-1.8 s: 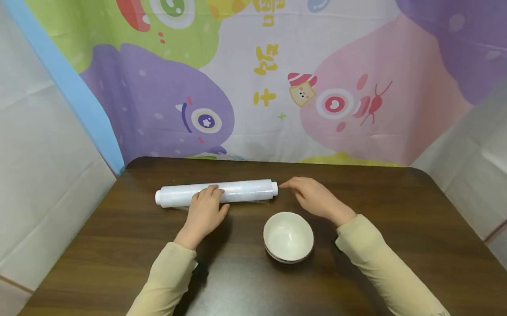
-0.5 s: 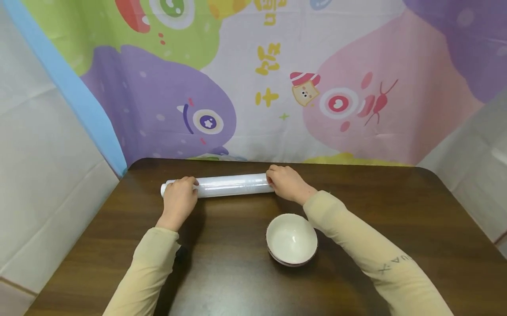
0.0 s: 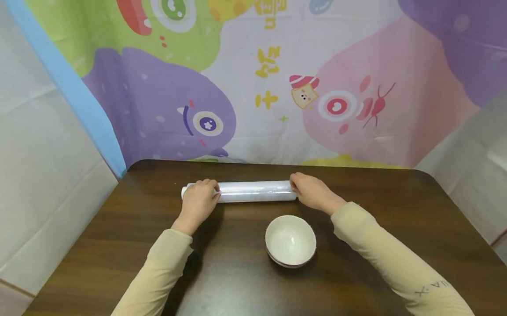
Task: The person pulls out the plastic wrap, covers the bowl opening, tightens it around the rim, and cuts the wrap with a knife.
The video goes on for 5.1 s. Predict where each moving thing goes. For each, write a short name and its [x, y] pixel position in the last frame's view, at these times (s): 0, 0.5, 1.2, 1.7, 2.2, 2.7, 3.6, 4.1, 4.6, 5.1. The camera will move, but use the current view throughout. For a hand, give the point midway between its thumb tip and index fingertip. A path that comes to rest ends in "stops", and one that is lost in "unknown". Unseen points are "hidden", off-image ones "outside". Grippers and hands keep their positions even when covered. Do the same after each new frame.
roll of clear plastic wrap: [242, 191] [263, 198] [274, 202] [274, 201] [274, 199] [277, 196] [279, 197] [281, 196] [282, 198] [283, 203]
left hand: [217, 191] [235, 193] [243, 191] [241, 192] [243, 191] [243, 190] [244, 191] [245, 191] [247, 195] [247, 204]
right hand: [288, 188] [312, 196] [317, 194] [308, 197] [308, 194] [313, 193] [320, 191] [325, 191] [332, 194] [340, 203]

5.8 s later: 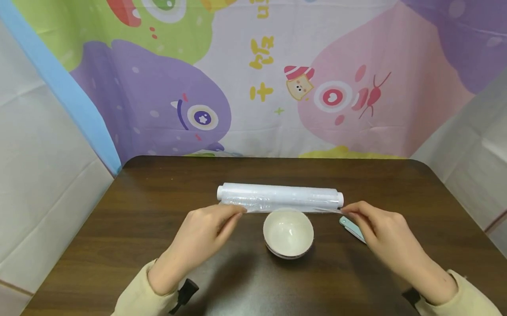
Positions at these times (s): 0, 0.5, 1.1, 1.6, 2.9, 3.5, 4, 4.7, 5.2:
left hand: [240, 212] [241, 238] [240, 257] [243, 246] [255, 225] [251, 221] [261, 226] [264, 228] [271, 231]
right hand: [340, 211] [338, 235] [328, 252] [322, 247] [315, 222] [315, 221] [313, 225] [323, 209] [302, 185]

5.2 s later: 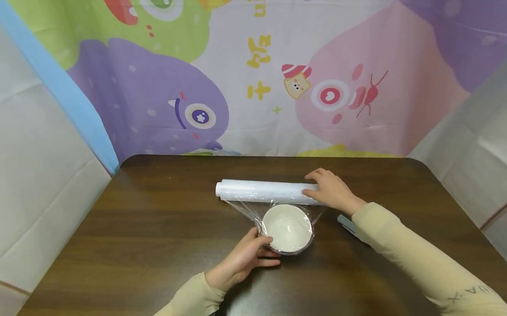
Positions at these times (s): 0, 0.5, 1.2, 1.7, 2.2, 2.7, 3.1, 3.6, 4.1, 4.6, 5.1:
roll of clear plastic wrap: [279, 192] [278, 193] [283, 196] [289, 201] [290, 206] [290, 207] [290, 207] [292, 208] [305, 218] [311, 227] [311, 232]
white ceramic bowl: [287, 229] [286, 230] [275, 235] [264, 234] [254, 232] [255, 234] [255, 234] [255, 234] [256, 230] [255, 225] [255, 223]
left hand: [269, 230] [266, 230] [255, 229] [244, 221] [236, 215] [236, 218] [236, 224] [237, 224] [238, 217] [238, 208] [239, 203]
right hand: [300, 183] [297, 187] [303, 200] [304, 207] [301, 212] [298, 212] [284, 196] [287, 201] [300, 210] [306, 218] [310, 224]

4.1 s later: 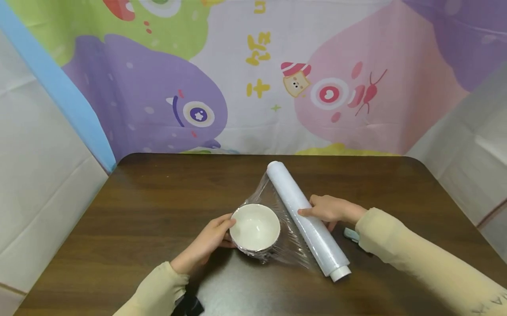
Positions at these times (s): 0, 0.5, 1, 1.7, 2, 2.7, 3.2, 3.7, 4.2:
roll of clear plastic wrap: [304, 217] [310, 226] [310, 231] stops
mint green folding knife: [353, 236] [353, 236] [353, 236] [353, 236] [353, 236] [369, 241] [368, 242] [354, 228] [329, 214]
left hand: [237, 216] [237, 207] [238, 202] [236, 201] [233, 198] [239, 187] [242, 191] [242, 192] [249, 193]
right hand: [299, 209] [305, 217] [308, 223] [311, 224] [323, 216] [343, 227] [342, 229] [332, 211] [311, 191]

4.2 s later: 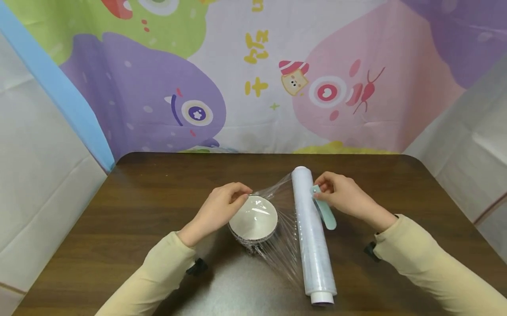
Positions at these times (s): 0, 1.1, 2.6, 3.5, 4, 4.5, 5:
mint green folding knife: [324, 207] [284, 202] [292, 201] [281, 209] [283, 203] [301, 174] [303, 165]
left hand: [248, 192] [273, 204] [263, 196] [256, 192] [263, 183] [262, 158] [272, 169]
right hand: [310, 189] [281, 185] [284, 200] [277, 214] [282, 211] [299, 180] [299, 168]

